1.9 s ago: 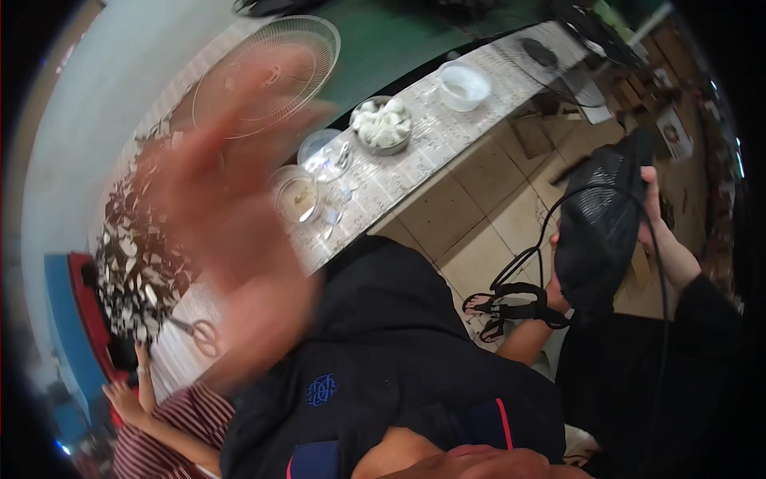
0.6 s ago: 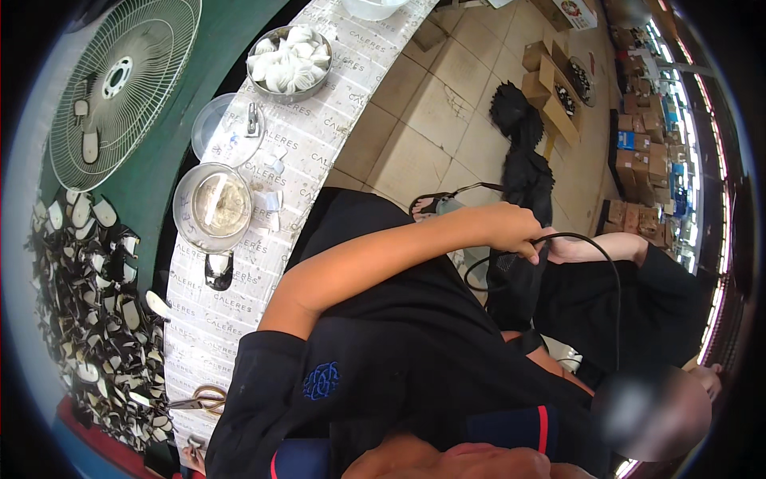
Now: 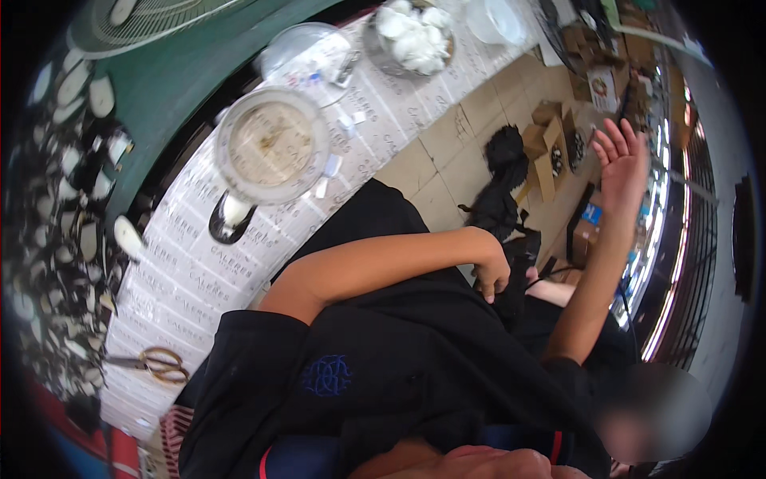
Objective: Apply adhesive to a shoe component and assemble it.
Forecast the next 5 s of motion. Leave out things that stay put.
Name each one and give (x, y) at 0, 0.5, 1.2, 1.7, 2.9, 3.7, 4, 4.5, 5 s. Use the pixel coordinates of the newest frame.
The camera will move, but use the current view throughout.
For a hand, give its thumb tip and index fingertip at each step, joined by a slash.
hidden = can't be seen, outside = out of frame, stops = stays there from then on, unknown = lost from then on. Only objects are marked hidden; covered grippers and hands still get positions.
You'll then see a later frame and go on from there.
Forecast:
black waist bag with buckle strap: (515, 269) (493, 242) (460, 206) (440, 179) (413, 192) (290, 318) (361, 271) stops
left hand: (488, 304)/(491, 293) (381, 243)/(385, 210) (340, 358)/(331, 354) (352, 354)/(341, 348) (363, 353)/(345, 346) (301, 324)/(292, 321) (372, 286)/(355, 270) (370, 294)/(359, 275) (375, 292)/(364, 266)
right hand: (634, 139)/(613, 125) (498, 197)/(487, 199) (475, 217)/(472, 228) (466, 179)/(478, 201) (440, 159)/(459, 168) (403, 229)/(403, 251) (384, 247)/(388, 269) (385, 257)/(415, 266) (381, 255)/(412, 263)

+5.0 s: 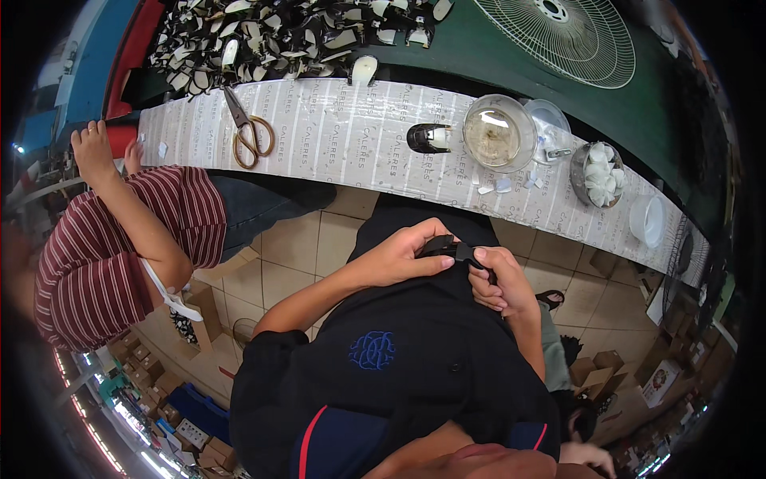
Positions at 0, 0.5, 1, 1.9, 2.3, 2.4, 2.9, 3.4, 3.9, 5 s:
black waist bag with buckle strap: (457, 250) (455, 256) (453, 277) (429, 277) (420, 273) (426, 274) (430, 272) (483, 302) (539, 326) (525, 316)
left hand: (449, 266)/(458, 248) (452, 247)/(470, 227) (372, 177)/(391, 191) (364, 189)/(371, 190) (352, 184)/(360, 186) (358, 186)/(366, 187) (351, 179)/(361, 178) (501, 271)/(510, 253) (538, 339)/(522, 330) (517, 323)/(517, 312)
right hand: (480, 248)/(487, 277) (468, 245)/(475, 279) (487, 262)/(477, 274) (480, 338)/(483, 337) (477, 339)/(480, 327) (486, 339)/(487, 327) (520, 314)/(522, 315) (569, 316)/(571, 317) (571, 323)/(575, 313) (511, 332)/(519, 322)

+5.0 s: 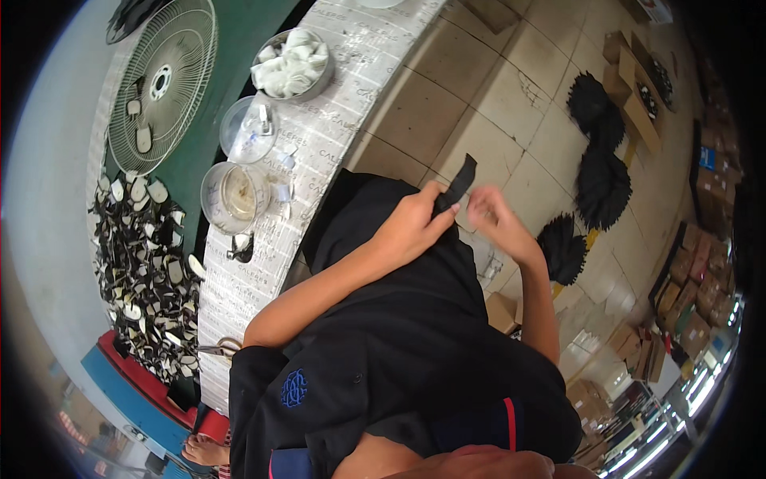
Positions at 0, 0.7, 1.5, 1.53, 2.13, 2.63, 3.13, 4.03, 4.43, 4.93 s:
black waist bag with buckle strap: (452, 194) (456, 231) (433, 212) (433, 214) (452, 250) (417, 246) (404, 255) (418, 270) (432, 263) (424, 263)
left hand: (454, 210)/(445, 201) (439, 244)/(442, 221) (416, 223)/(419, 196) (418, 226)/(421, 198) (416, 252)/(428, 233) (411, 268)/(421, 238) (398, 278)/(398, 252) (401, 287)/(401, 264) (385, 265)/(387, 225) (411, 284)/(412, 261)
right hand: (474, 211)/(471, 193) (490, 249)/(480, 257) (460, 248)/(464, 238) (462, 248)/(463, 239) (486, 238)/(490, 268) (460, 239)/(465, 260) (433, 240)/(425, 255) (450, 265)/(462, 274) (456, 252)/(473, 262) (450, 248)/(472, 259)

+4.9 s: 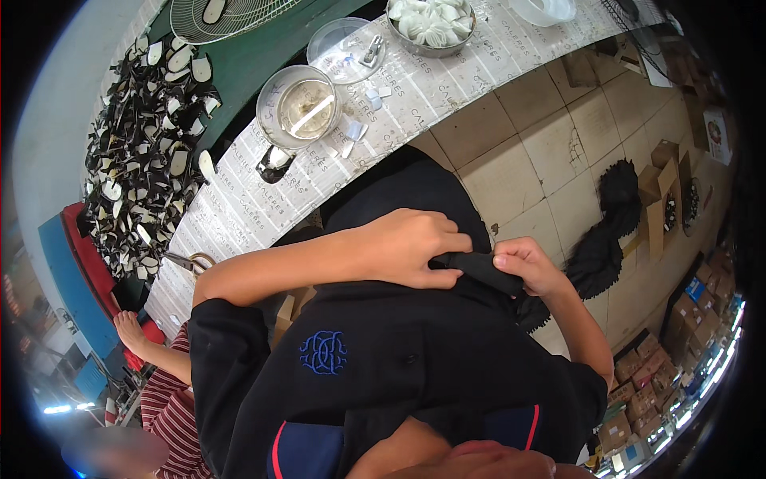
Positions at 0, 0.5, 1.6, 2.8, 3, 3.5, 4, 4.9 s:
black waist bag with buckle strap: (467, 262) (454, 264) (424, 251) (429, 267) (430, 271) (406, 246) (361, 276) (412, 264)
left hand: (451, 277)/(459, 255) (442, 277)/(447, 256) (415, 270)/(418, 244) (415, 278)/(424, 256) (419, 284)/(424, 261) (359, 217)/(366, 205) (356, 320)/(353, 309) (343, 293)/(349, 312)
right hand: (495, 258)/(506, 277) (485, 273)/(504, 273) (491, 248)/(498, 255) (486, 246)/(482, 270) (500, 259)/(501, 282) (487, 237)/(490, 233) (399, 255)/(382, 240) (466, 218)/(483, 232)

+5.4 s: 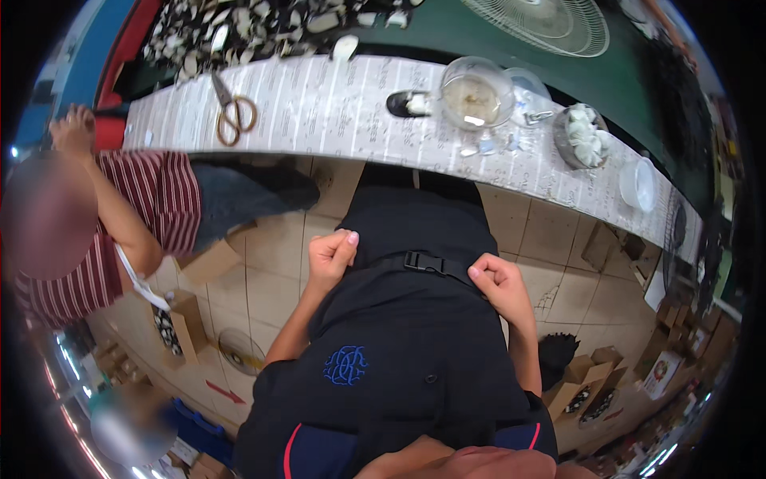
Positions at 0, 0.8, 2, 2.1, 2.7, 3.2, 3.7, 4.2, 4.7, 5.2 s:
black waist bag with buckle strap: (425, 262) (581, 311) (642, 371) (635, 382) (613, 388) (598, 400) (600, 406) (581, 407) (580, 408) (571, 396)
left hand: (355, 236)/(347, 261) (575, 240)/(552, 225) (629, 385)/(624, 379) (624, 396)/(620, 389) (601, 404)/(600, 397) (595, 407)/(590, 400) (591, 414)/(589, 406) (550, 426)/(546, 419) (524, 459)/(511, 448) (527, 437)/(520, 428)
right hand: (470, 272)/(474, 281) (605, 311)/(585, 327) (667, 349)/(654, 361) (660, 360)/(647, 372) (640, 357)/(627, 372) (638, 349)/(628, 363) (647, 352)/(636, 366) (636, 378)/(632, 370) (601, 420)/(603, 408) (577, 440)/(579, 432)

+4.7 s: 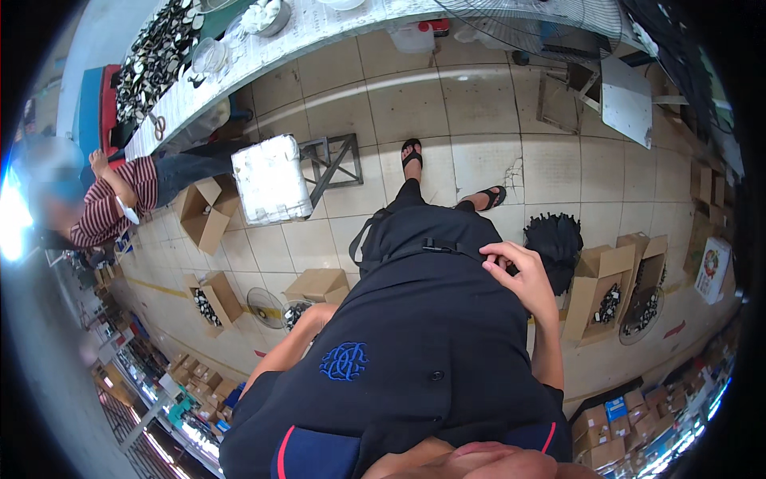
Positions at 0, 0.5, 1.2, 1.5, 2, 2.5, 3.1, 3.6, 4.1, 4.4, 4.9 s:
black waist bag with buckle strap: (439, 245) (433, 234) (523, 302) (527, 293) hidden hidden hidden hidden (506, 232) (467, 237) (465, 231)
left hand: (361, 317)/(359, 306) (351, 280)/(352, 271) (516, 304)/(516, 293) (511, 305)/(514, 287) (514, 301)/(513, 285) (518, 302)/(522, 281) (553, 245)/(552, 234) (533, 284)/(539, 273) (474, 227)/(477, 214) (447, 245)/(443, 230) (440, 241)/(439, 223)
right hand: (489, 269)/(488, 248) (502, 321)/(504, 309) (539, 294)/(533, 293) (546, 283)/(538, 281) (535, 269)/(530, 267) (522, 286)/(523, 281) (500, 215)/(496, 206) (538, 249)/(543, 237) (535, 259)/(545, 251) (517, 254)/(517, 240) (480, 243)/(486, 229)

